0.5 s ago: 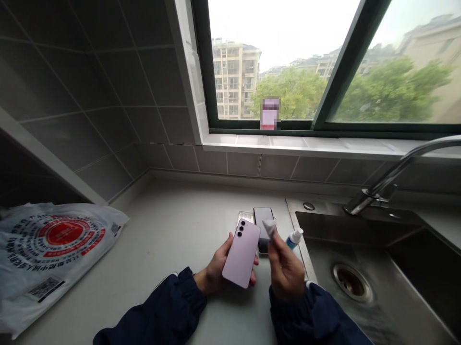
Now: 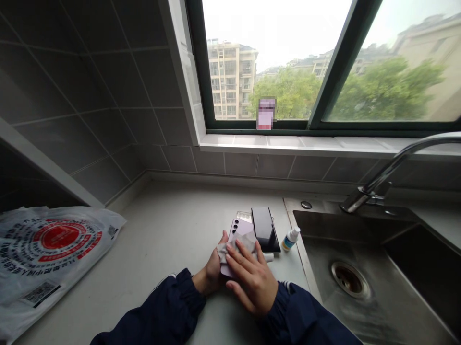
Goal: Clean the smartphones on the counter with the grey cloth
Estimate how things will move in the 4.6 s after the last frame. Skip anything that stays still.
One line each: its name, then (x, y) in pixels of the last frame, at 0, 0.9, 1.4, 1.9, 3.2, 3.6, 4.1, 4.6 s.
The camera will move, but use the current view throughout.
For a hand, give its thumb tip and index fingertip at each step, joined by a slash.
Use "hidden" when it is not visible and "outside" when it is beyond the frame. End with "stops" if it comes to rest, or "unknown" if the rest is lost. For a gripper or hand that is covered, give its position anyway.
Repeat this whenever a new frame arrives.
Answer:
lavender smartphone: (237, 247) (233, 247) (239, 259) (241, 263) (232, 246) (229, 242) (238, 259) (237, 264)
grey cloth: (240, 246) (230, 256) (242, 236) (244, 235) (232, 255) (236, 254) (242, 233) (247, 237)
left hand: (228, 231)/(253, 240) (220, 227)/(248, 235) (229, 234)/(250, 232) (233, 237)/(253, 232) (218, 226)/(245, 231) (219, 227)/(243, 231) (227, 234)/(251, 234) (228, 238)/(253, 239)
right hand: (232, 281)/(225, 257) (233, 282)/(225, 265) (237, 266)/(243, 236) (242, 262)/(247, 233) (229, 290)/(220, 269) (241, 271)/(232, 266) (246, 257)/(246, 232) (241, 265)/(236, 241)

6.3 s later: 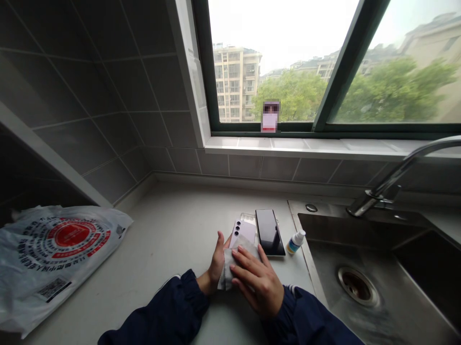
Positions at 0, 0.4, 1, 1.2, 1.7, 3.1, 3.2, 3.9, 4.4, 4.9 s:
lavender smartphone: (240, 248) (240, 249) (238, 246) (239, 249) (234, 245) (240, 267) (241, 264) (233, 244) (242, 262) (241, 253)
grey cloth: (235, 259) (236, 259) (241, 256) (239, 257) (240, 253) (250, 240) (250, 241) (239, 254) (249, 237) (240, 251)
left hand: (221, 229)/(246, 228) (222, 229)/(245, 227) (222, 229)/(245, 227) (223, 230)/(246, 228) (221, 228)/(244, 227) (234, 240)/(255, 239) (231, 239)/(254, 240) (218, 227)/(243, 226) (231, 241)/(252, 237) (224, 235)/(248, 237)
right hand: (238, 278)/(230, 267) (238, 277)/(231, 261) (239, 275)/(235, 259) (237, 277)/(234, 260) (241, 272)/(235, 257) (246, 266)/(242, 242) (244, 269)/(238, 246) (241, 275)/(232, 265) (250, 260)/(252, 234) (238, 279)/(231, 253)

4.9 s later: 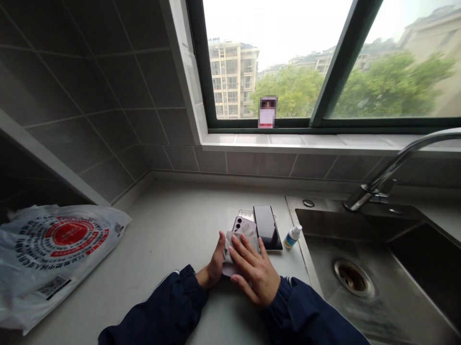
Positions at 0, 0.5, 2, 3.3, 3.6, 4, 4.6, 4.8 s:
lavender smartphone: (238, 248) (238, 247) (241, 249) (240, 257) (239, 253) (232, 241) (237, 244) (240, 244)
grey cloth: (238, 246) (236, 253) (235, 255) (245, 230) (242, 234) (233, 256) stops
left hand: (222, 231)/(246, 232) (221, 229)/(245, 228) (225, 233)/(255, 248) (231, 240)/(250, 236) (228, 235)/(249, 231) (218, 223)/(245, 224) (222, 229)/(249, 240) (224, 234)/(248, 245)
right hand: (236, 273)/(229, 248) (247, 261)/(238, 245) (235, 275)/(225, 258) (253, 248)/(252, 226) (249, 253)/(248, 231) (234, 275)/(225, 258) (230, 280)/(225, 252) (234, 276)/(226, 252)

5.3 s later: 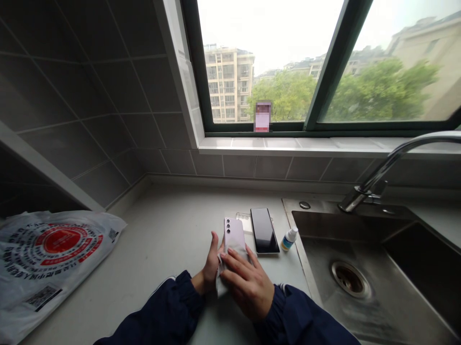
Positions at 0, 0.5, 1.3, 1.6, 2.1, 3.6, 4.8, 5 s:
lavender smartphone: (234, 246) (232, 246) (233, 246) (234, 246) (230, 242) (237, 267) (228, 238) (230, 237)
grey cloth: (228, 265) (234, 256) (237, 254) (237, 254) (237, 250) (241, 241) (236, 255) (238, 249)
left hand: (216, 230)/(246, 235) (216, 230)/(245, 232) (218, 230)/(246, 233) (218, 230)/(245, 232) (216, 228)/(241, 228) (239, 256)/(254, 245) (220, 229)/(234, 225) (222, 229)/(236, 224)
right hand: (230, 279)/(222, 275) (232, 277)/(233, 280) (234, 273)/(229, 262) (234, 274)/(228, 262) (236, 268)/(230, 256) (250, 256)/(247, 233) (244, 270)/(232, 257) (247, 266)/(237, 247)

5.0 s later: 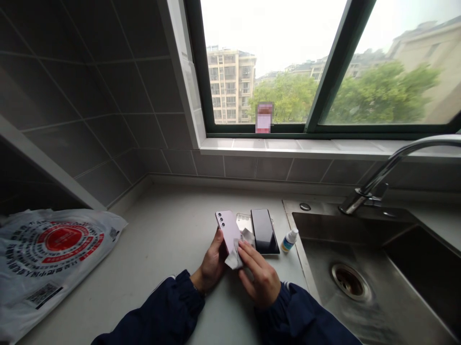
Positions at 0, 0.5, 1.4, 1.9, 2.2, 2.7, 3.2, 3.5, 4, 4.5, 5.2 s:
lavender smartphone: (230, 238) (234, 236) (239, 238) (240, 238) (243, 236) (246, 234) (242, 231) (240, 229) stops
grey cloth: (238, 250) (251, 264) (247, 295) (243, 293) (246, 289) (249, 284) (250, 281) (248, 281) (253, 275) (269, 279) (268, 286)
left hand: (222, 230)/(236, 224) (229, 235)/(230, 222) (231, 237)/(230, 219) (233, 239)/(230, 221) (235, 240)/(232, 223) (241, 246)/(235, 225) (240, 245)/(233, 224) (237, 240)/(231, 223) (236, 237)/(230, 222) stops
right hand: (247, 267)/(237, 247) (249, 263)/(240, 247) (238, 261)/(235, 268) (244, 255)/(235, 265) unknown

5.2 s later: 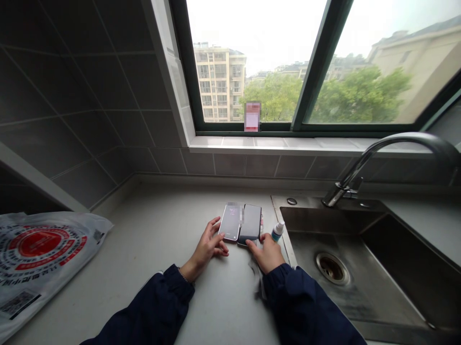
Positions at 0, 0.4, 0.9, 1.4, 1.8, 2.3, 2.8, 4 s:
lavender smartphone: (230, 221) (230, 221) (235, 212) stops
grey cloth: (257, 278) (256, 273) (254, 268) (249, 280) (243, 292) (242, 264) (268, 221) (235, 248)
large black smartphone: (250, 225) (249, 226) (251, 223) (237, 227) (223, 239) (222, 238) (232, 244) (236, 243)
left hand: (224, 232)/(221, 218) (224, 233)/(223, 219) (222, 232)/(221, 220) (218, 230)/(220, 222) (214, 229)/(241, 236) (213, 228)/(234, 231) (223, 232)/(245, 238) (229, 235)/(244, 235)
right hand: (249, 240)/(258, 240) (248, 234)/(252, 242) (254, 230)/(255, 238) (246, 239)/(250, 249) (233, 251)/(237, 259) (250, 239)/(250, 246) (272, 222)/(275, 211) (232, 268)/(228, 244)

